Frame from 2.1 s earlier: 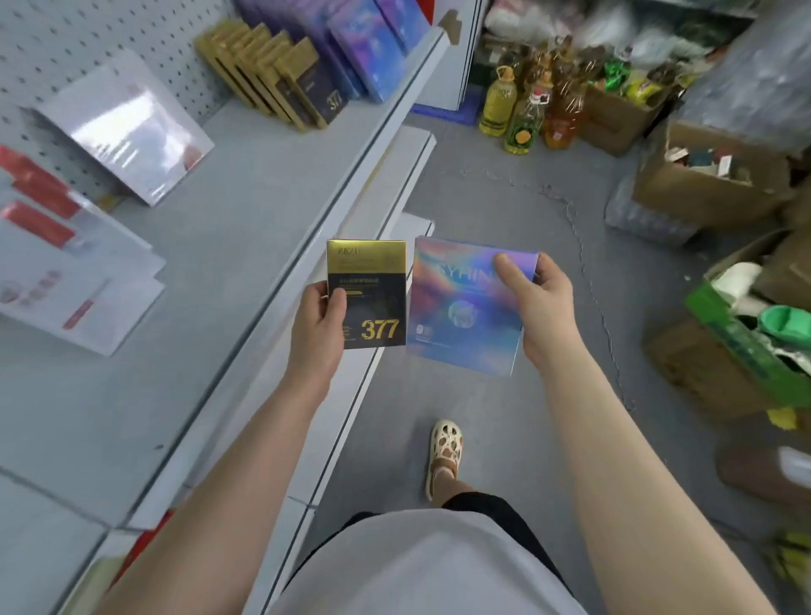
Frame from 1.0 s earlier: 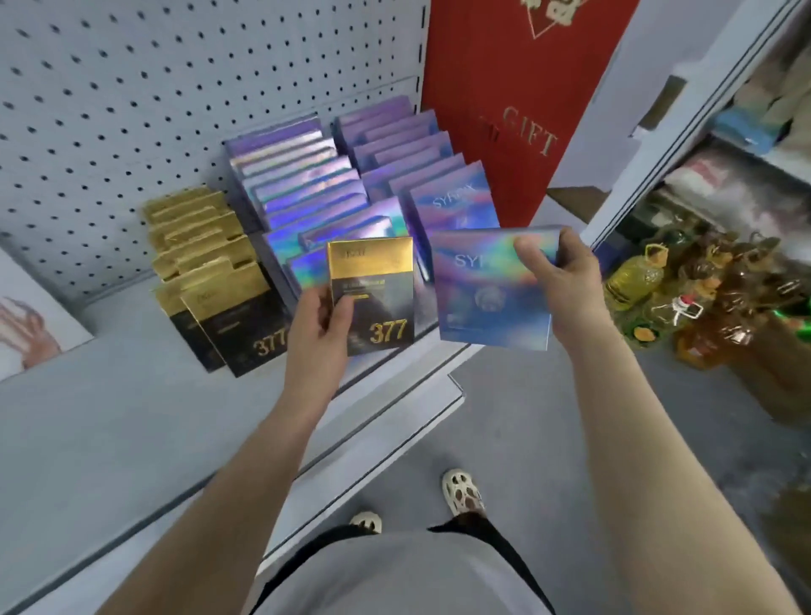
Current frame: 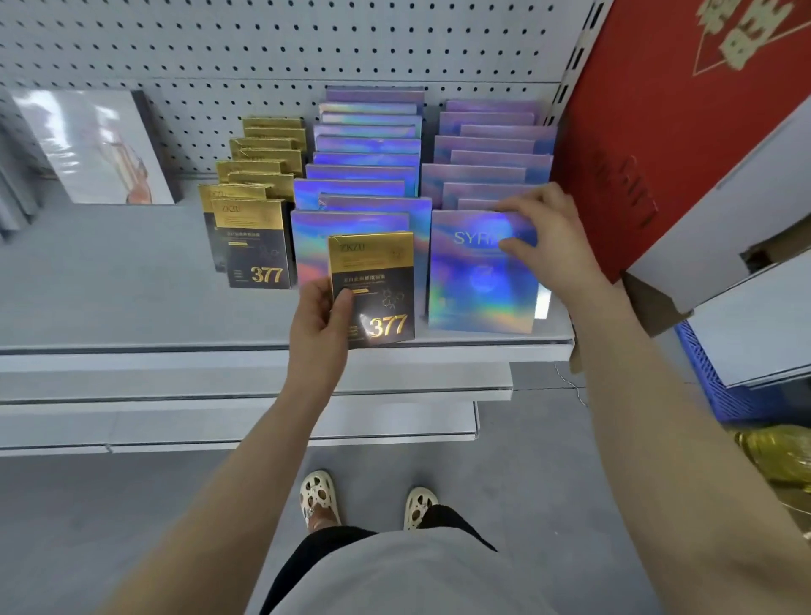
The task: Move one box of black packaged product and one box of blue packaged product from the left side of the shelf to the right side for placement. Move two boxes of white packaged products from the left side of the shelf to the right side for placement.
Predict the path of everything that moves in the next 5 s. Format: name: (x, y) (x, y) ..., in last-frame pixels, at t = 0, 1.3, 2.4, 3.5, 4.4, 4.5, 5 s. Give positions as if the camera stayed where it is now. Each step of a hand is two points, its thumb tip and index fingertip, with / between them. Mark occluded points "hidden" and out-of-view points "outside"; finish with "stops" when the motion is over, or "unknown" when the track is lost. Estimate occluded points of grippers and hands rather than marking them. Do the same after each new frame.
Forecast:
black and gold 377 box: (373, 289) (306, 304) (211, 254) hidden hidden hidden hidden
left hand: (342, 292)/(345, 285) (276, 308)/(282, 296) (183, 296)/(187, 275) outside outside outside outside
right hand: (506, 246)/(497, 209) (323, 265)/(314, 245) (229, 222)/(232, 205) outside outside outside outside

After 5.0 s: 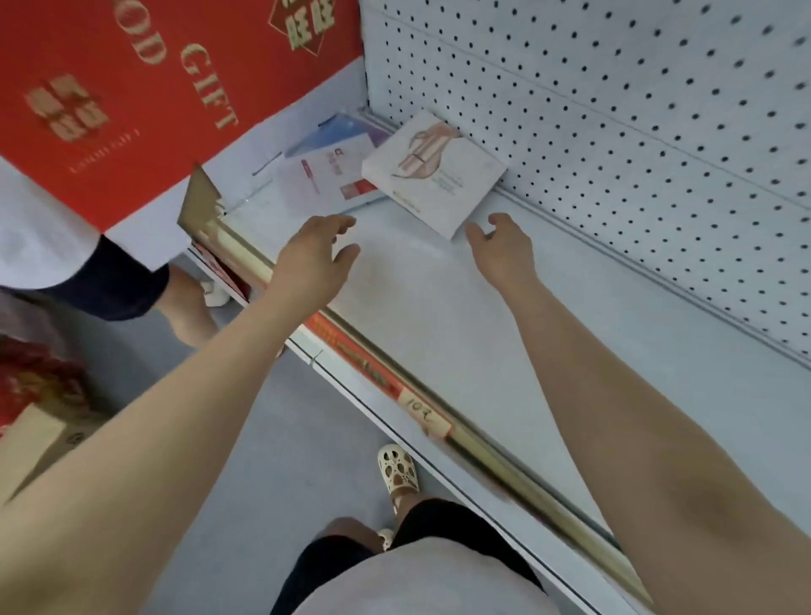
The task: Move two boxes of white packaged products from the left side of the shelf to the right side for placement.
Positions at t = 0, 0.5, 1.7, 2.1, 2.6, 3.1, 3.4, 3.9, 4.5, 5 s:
white box with rose-gold bottle picture: (435, 172) (433, 173) (469, 242) (494, 317) (625, 592) outside outside hidden hidden hidden
white pack with red corner: (332, 178) (332, 178) (368, 211) (404, 224) (488, 405) outside outside outside outside outside
left hand: (353, 245)/(351, 221) (388, 166)/(376, 151) (359, 199)/(344, 175) (379, 208)/(386, 203) (466, 372)/(482, 365) outside outside outside outside outside
right hand: (471, 223)/(489, 221) (451, 194)/(471, 212) (503, 224)/(524, 233) (569, 329)/(545, 346) outside outside unknown

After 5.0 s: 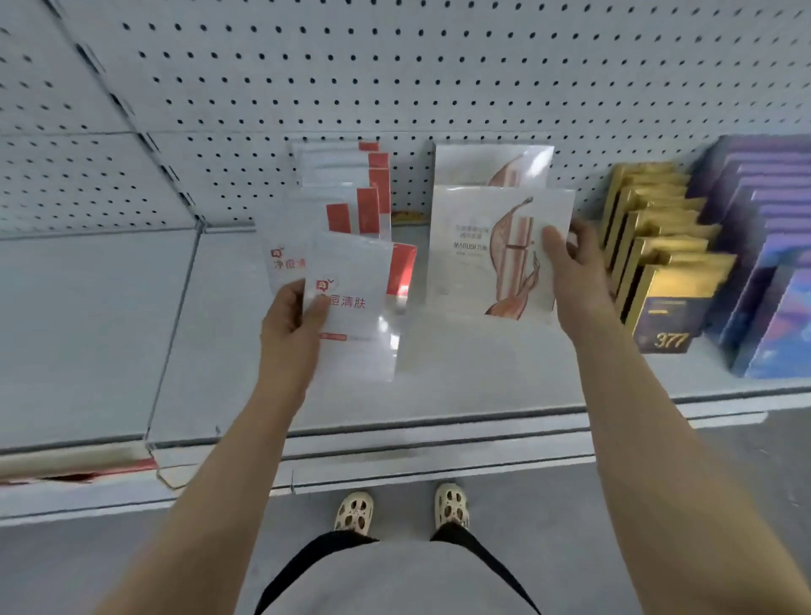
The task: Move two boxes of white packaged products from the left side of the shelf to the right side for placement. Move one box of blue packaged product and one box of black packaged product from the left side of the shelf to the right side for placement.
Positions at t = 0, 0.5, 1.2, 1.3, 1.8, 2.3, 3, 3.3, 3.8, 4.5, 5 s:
white box with rose-gold bottle picture: (498, 254) (497, 225) stops
white pack with red corner: (355, 306) (388, 306) (369, 315) (352, 301) (345, 279) stops
left hand: (320, 301)/(322, 286) (360, 309)/(358, 296) (330, 327)/(323, 304) (318, 334)/(300, 308) (330, 336)/(304, 310) (244, 415)/(236, 390) outside outside outside outside outside
right hand: (546, 230)/(554, 222) (538, 202)/(542, 186) (381, 271)/(378, 251) (365, 265)/(362, 245) (362, 250)/(355, 210) (318, 318)/(308, 294) outside outside outside outside outside

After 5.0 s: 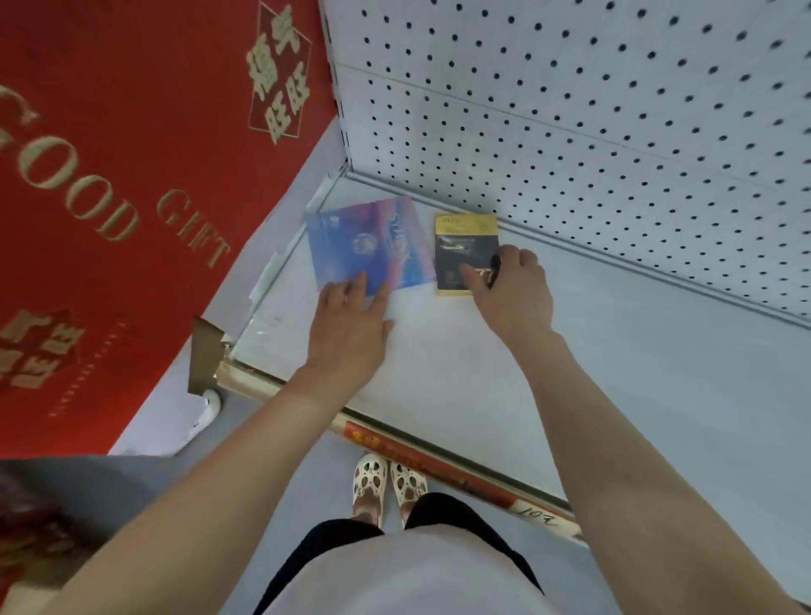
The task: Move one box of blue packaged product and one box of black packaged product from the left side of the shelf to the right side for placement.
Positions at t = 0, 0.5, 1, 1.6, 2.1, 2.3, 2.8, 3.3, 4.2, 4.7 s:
iridescent blue SYRINX box: (369, 247) (385, 264) (443, 299) (672, 493) outside outside outside outside outside outside
black and gold 377 box: (466, 254) (499, 268) (570, 349) outside outside outside outside hidden outside outside
left hand: (387, 318)/(379, 280) (403, 285)/(363, 227) (426, 260)/(421, 249) (660, 424)/(659, 448) outside outside outside outside outside outside
right hand: (470, 269)/(499, 262) (499, 277)/(532, 278) (599, 356)/(594, 358) outside outside outside outside unknown

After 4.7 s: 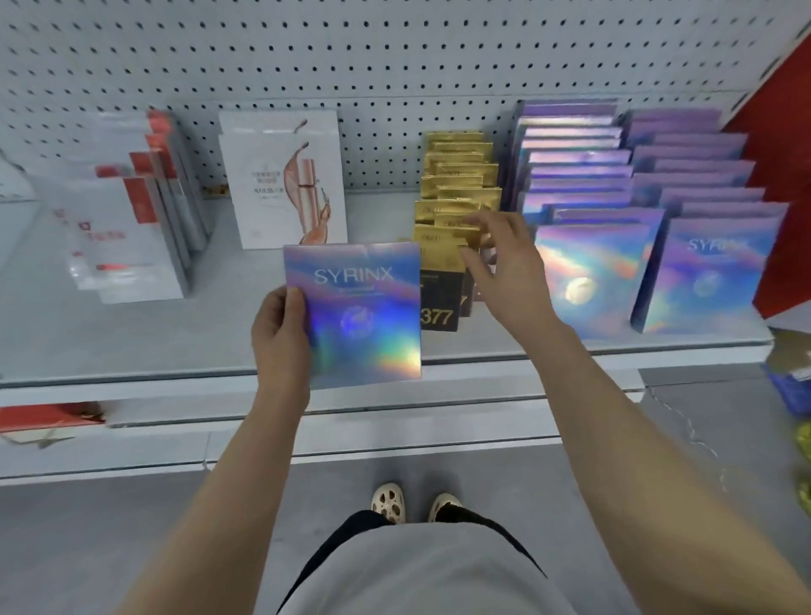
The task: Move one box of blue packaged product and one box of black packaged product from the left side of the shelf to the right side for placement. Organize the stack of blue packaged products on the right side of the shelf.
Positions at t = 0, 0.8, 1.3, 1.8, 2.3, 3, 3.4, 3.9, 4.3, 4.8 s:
iridescent blue SYRINX box: (707, 278) (707, 278) (707, 278) (707, 278) (707, 278) (711, 273) (714, 244) (692, 223) stops
iridescent blue SYRINX box: (355, 314) (640, 288) (586, 299) (586, 277) stops
row of iridescent blue boxes: (691, 184) (691, 184) (691, 184) (691, 184) (691, 184) (701, 175) (705, 165) (691, 150) stops
left hand: (296, 291)/(310, 303) (609, 287)/(588, 257) (589, 332)/(522, 270) (577, 309)/(526, 252) (627, 283)/(625, 230) (700, 272)/(705, 228) (705, 211)/(714, 173) (686, 216)/(677, 123) (704, 215)/(687, 118) (715, 208)/(685, 117)
right hand: (465, 249)/(470, 220) (659, 272)/(682, 237) (608, 296)/(611, 242) (614, 281)/(616, 215) (696, 222)/(722, 172) (719, 289)/(717, 209) (719, 262)/(729, 194) (721, 157)/(759, 114) (733, 121)/(763, 87) (718, 104)/(735, 87)

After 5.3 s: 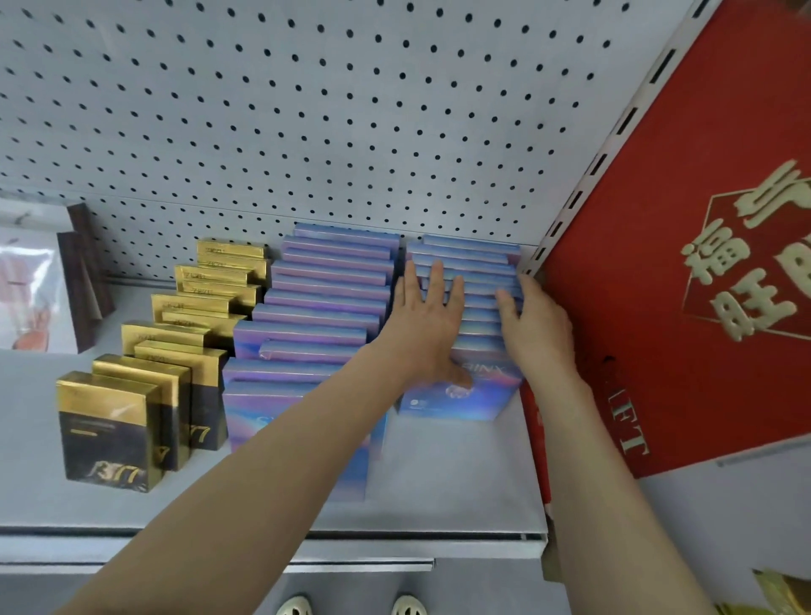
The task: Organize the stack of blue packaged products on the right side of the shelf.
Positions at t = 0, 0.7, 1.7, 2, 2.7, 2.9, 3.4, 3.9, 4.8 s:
iridescent blue SYRINX box: (298, 443) (298, 443) (304, 447) (319, 388) (331, 401) (329, 404) stops
row of iridescent blue boxes: (322, 314) (322, 314) (323, 316) (327, 295) (338, 302) (337, 304) (343, 306) (351, 306) (343, 307)
left hand: (472, 375)/(454, 273) (428, 385)/(403, 280) (286, 443)/(296, 350) (292, 403)/(307, 334) (331, 390)/(298, 279) (340, 342)/(284, 265) (311, 245)/(283, 228) (315, 256)/(294, 223) (300, 301)/(289, 279)
right hand: (502, 291)/(513, 274) (473, 317)/(490, 282) (334, 448)/(333, 351) (359, 396)/(354, 325) (477, 330)/(521, 323) (500, 290)/(543, 284) (475, 254)/(507, 255) (472, 253)/(502, 249) (489, 303)/(525, 305)

